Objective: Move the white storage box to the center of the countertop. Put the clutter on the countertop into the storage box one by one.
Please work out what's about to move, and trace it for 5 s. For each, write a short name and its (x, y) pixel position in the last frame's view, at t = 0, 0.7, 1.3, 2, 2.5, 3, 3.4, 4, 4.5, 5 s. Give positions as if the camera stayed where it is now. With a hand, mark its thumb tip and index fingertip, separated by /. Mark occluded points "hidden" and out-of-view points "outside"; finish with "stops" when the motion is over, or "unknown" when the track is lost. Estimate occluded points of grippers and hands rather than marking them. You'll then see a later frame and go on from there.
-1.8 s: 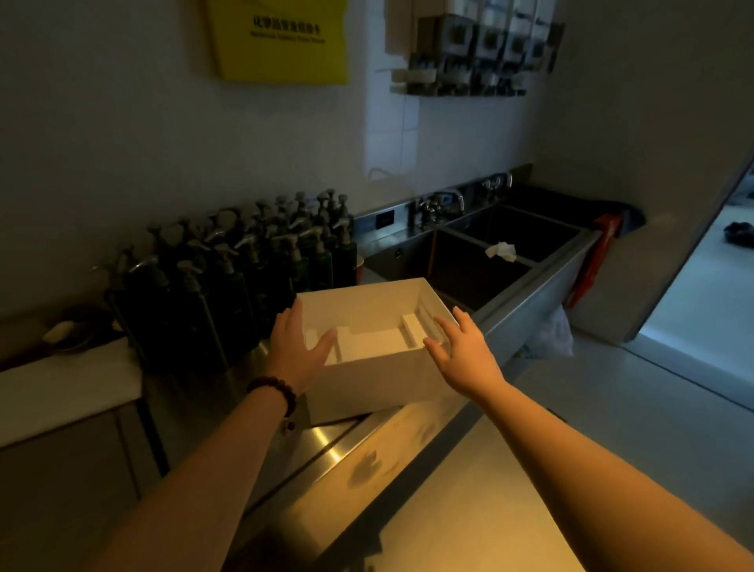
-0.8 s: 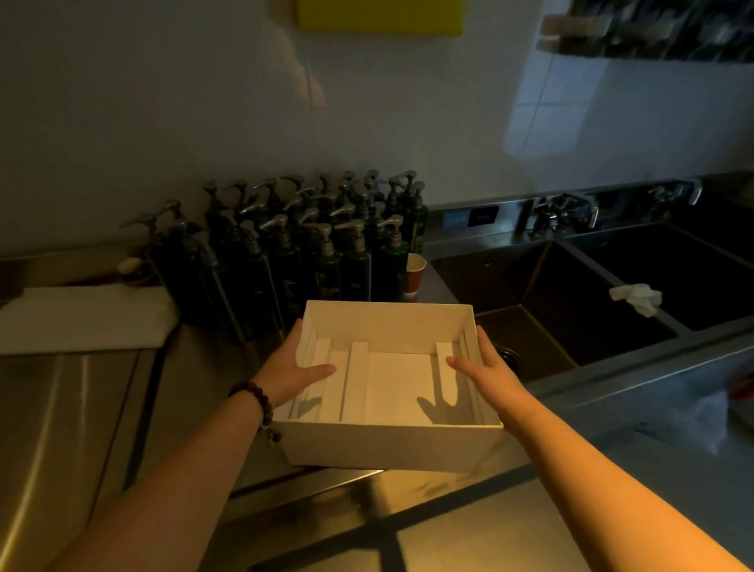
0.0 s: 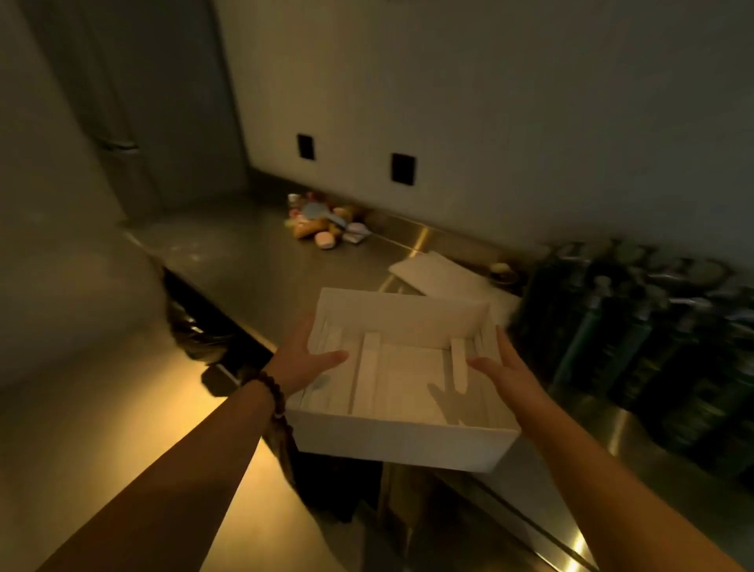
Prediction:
white storage box: (401, 380) (219, 285) (270, 242) (343, 243) (331, 252) (338, 250) (346, 247) stops
left hand: (351, 349)/(332, 302) (164, 257)/(153, 231) (236, 216)/(230, 198) (329, 211)/(341, 195) (313, 224)/(340, 209) (305, 231)/(344, 207) (315, 228)/(353, 205) (300, 228)/(313, 212) (300, 238)/(309, 213) (286, 242)/(298, 223)
right hand: (465, 351)/(495, 317) (255, 262)/(283, 242) (298, 226)/(316, 215) (362, 235)/(386, 228) (350, 247)/(373, 244) (345, 251)/(379, 255) (356, 247)/(384, 254) (296, 210)/(309, 197) (314, 240)/(330, 228) (306, 243)/(317, 229)

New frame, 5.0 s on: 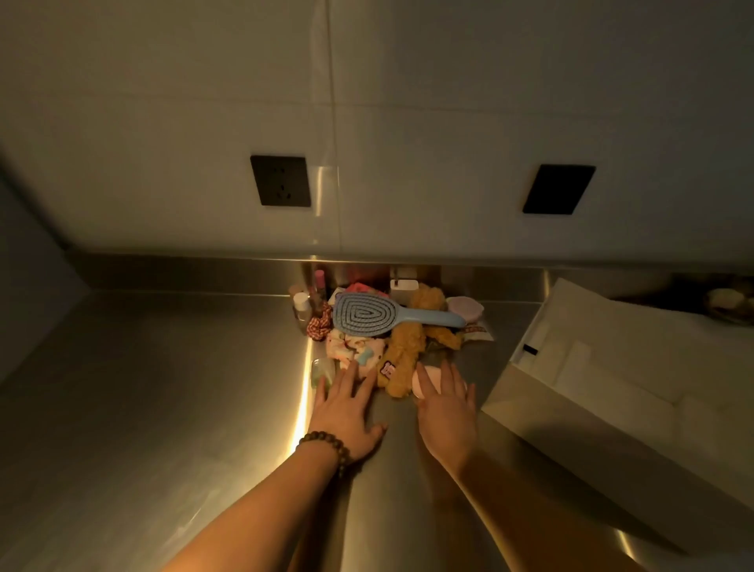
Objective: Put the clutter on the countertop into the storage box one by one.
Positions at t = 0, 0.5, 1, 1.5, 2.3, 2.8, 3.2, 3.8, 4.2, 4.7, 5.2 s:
pink oval case: (426, 381) (418, 410) (415, 405) (636, 336) (603, 375) (603, 375) (606, 377) stops
small clear green bottle: (322, 374) (382, 360) (453, 344) (539, 325) (569, 342) (567, 342) (576, 340) (635, 374) (633, 375) stops
left hand: (387, 421)/(374, 361) (367, 416)/(333, 359) (388, 420)/(374, 378) (566, 342)/(547, 297) (591, 358)/(587, 316) (589, 359)/(584, 310) (595, 363)/(584, 314) (574, 346)/(572, 313) (575, 345)/(572, 310) (575, 333)/(567, 302) (397, 352)/(366, 310)
right hand: (419, 395)/(419, 355) (407, 431)/(423, 374) (407, 418)/(421, 370) (623, 349)/(653, 314) (594, 393)/(604, 355) (613, 386)/(603, 350) (576, 340)/(581, 321) (642, 368)/(634, 348) (619, 407)/(615, 363) (587, 354)/(596, 315) (421, 338)/(418, 297)

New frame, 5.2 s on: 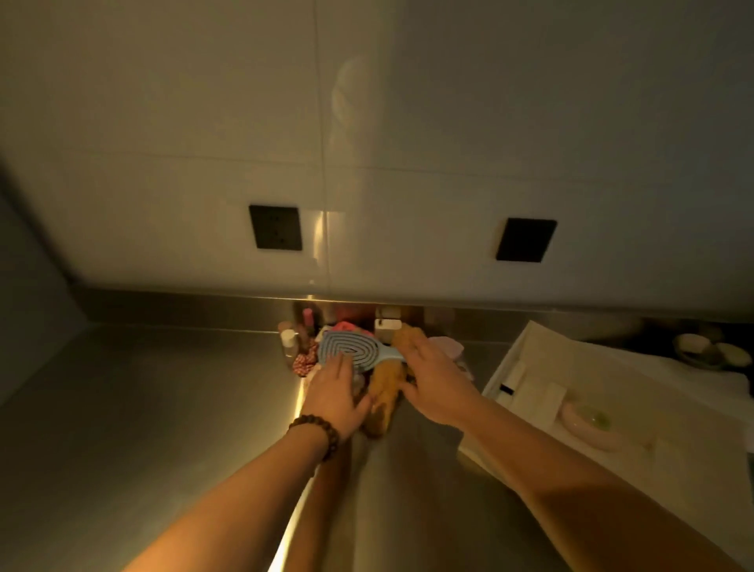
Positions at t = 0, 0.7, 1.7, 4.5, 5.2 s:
blue hairbrush: (353, 350) (372, 336) (493, 299) (642, 348) (577, 393)
brown teddy bear: (386, 383) (386, 383) (432, 326) (615, 462) (606, 456)
left hand: (376, 389)/(349, 348) (365, 384)/(335, 346) (427, 346)/(418, 316) (605, 433)/(610, 432) (571, 384)/(578, 373)
right hand: (398, 376)/(396, 336) (406, 351)/(405, 334) (523, 347)/(529, 323) (684, 413)/(693, 385) (624, 423)/(626, 405)

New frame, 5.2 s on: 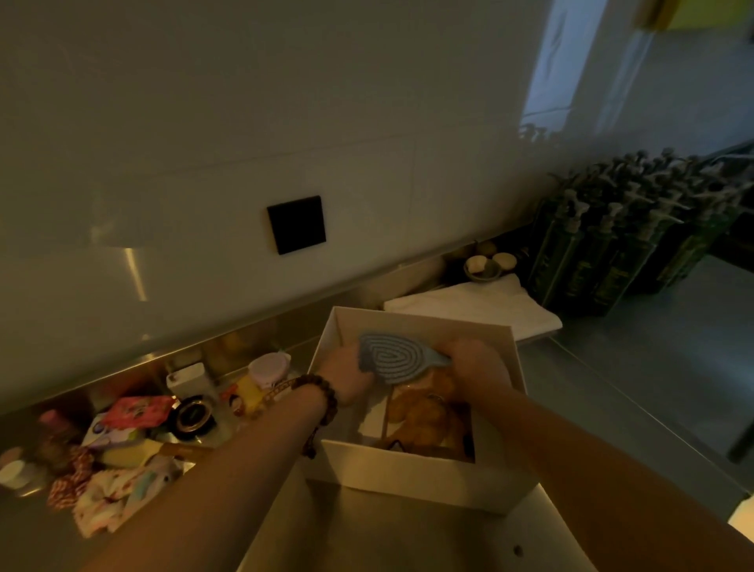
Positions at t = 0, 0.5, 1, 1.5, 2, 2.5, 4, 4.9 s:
blue hairbrush: (398, 357) (397, 369) (395, 371) (384, 380) stops
pale pink patterned fabric headband: (124, 495) (124, 495) (124, 495) (124, 495) (124, 495) (159, 481) (296, 366) (353, 360)
yellow comb with wooden handle: (147, 454) (147, 454) (147, 454) (147, 454) (147, 454) (158, 448) (421, 337) (416, 345)
left hand: (381, 360)/(386, 344) (380, 376)/(372, 344) (382, 385)/(366, 345) (262, 375)/(241, 335) (95, 531)/(72, 495) (173, 493)/(140, 457) (293, 391)/(280, 361) (347, 380)/(343, 356)
right hand: (436, 370)/(436, 351) (438, 375)/(439, 366) (426, 388)/(430, 349) (288, 397)/(278, 366) (166, 482)/(165, 468) (189, 459)/(179, 443) (468, 371)/(464, 365) (349, 386)/(344, 334)

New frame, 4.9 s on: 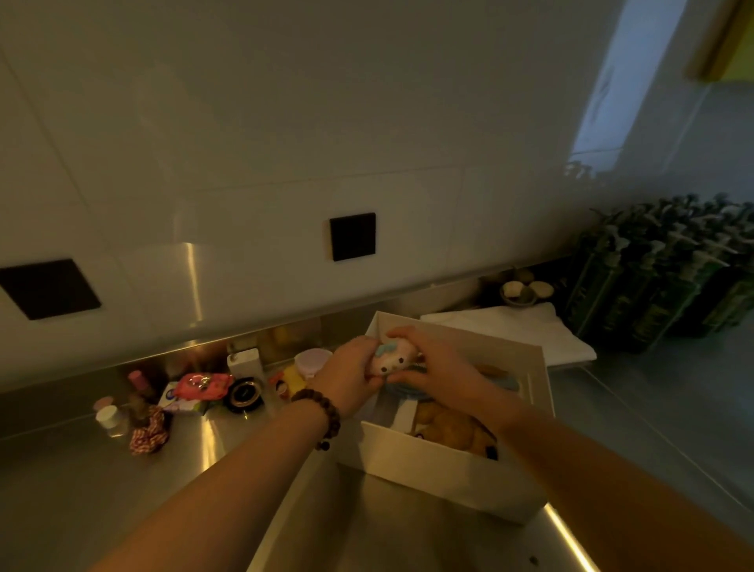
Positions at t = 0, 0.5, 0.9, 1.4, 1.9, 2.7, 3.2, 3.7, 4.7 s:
pale pink patterned fabric headband: (392, 356) (396, 395) (393, 399) (385, 414) (383, 408) stops
pink and white tissue packs: (197, 390) (197, 390) (197, 390) (197, 390) (197, 390) (180, 393) (182, 402) (187, 413) (413, 355)
pair of small cosmetic bottles: (112, 419) (112, 419) (112, 419) (112, 419) (112, 419) (106, 418) (114, 421) (110, 436) (312, 347)
left hand: (386, 372)/(384, 351) (370, 369)/(359, 332) (360, 377)/(359, 341) (357, 376)/(358, 339) (357, 370)/(355, 340) (130, 424)/(82, 414) (154, 417)/(98, 401) (143, 428)/(113, 422) (337, 354)/(316, 337)
right hand: (388, 376)/(387, 331) (388, 377)/(395, 386) (388, 393)/(389, 370) (379, 404)/(369, 395) (375, 377)/(361, 369) (185, 412)/(177, 372) (173, 416)/(168, 386) (174, 428)/(178, 392) (403, 360)/(409, 324)

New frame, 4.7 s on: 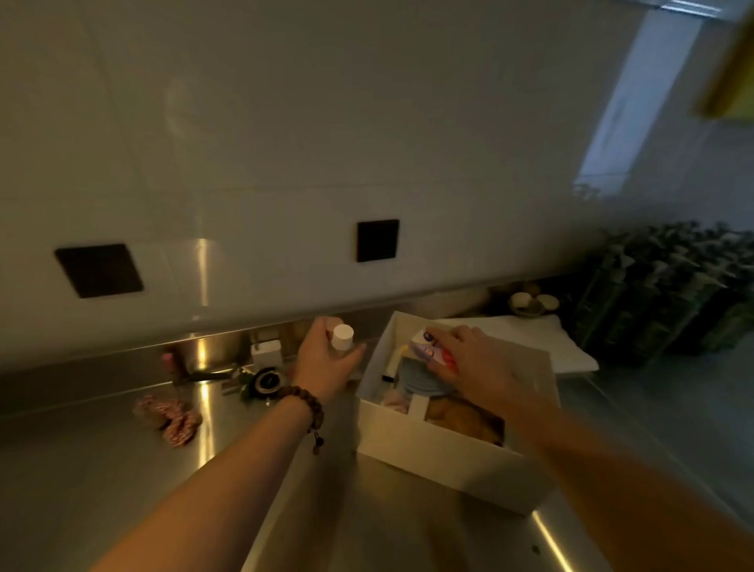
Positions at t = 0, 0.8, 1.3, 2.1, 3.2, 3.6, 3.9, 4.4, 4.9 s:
pink and white tissue packs: (432, 350) (468, 425) stops
pair of small cosmetic bottles: (341, 337) (421, 347) (411, 347) (402, 364) (399, 376) stops
red checkered scrunchie: (173, 420) (173, 420) (173, 420) (173, 420) (173, 420) (176, 415) (184, 413) (195, 454) (231, 375)
keys with dark green strap: (226, 380) (226, 380) (226, 380) (226, 380) (226, 380) (227, 377) (226, 376) (212, 407) (286, 371)
left hand: (364, 345)/(346, 328) (431, 362)/(425, 346) (435, 366)/(425, 347) (390, 378)/(377, 334) (177, 454)/(166, 427) (186, 426)/(158, 389) (196, 418)/(173, 387) (207, 449)/(192, 434) (249, 377)/(231, 361)
right hand: (424, 354)/(429, 322) (416, 345)/(419, 319) (417, 333)/(414, 328) (388, 354)/(390, 349) (251, 407)/(247, 374) (235, 402)/(238, 365) (226, 401)/(227, 371) (222, 433)/(212, 427) (283, 345)/(278, 331)

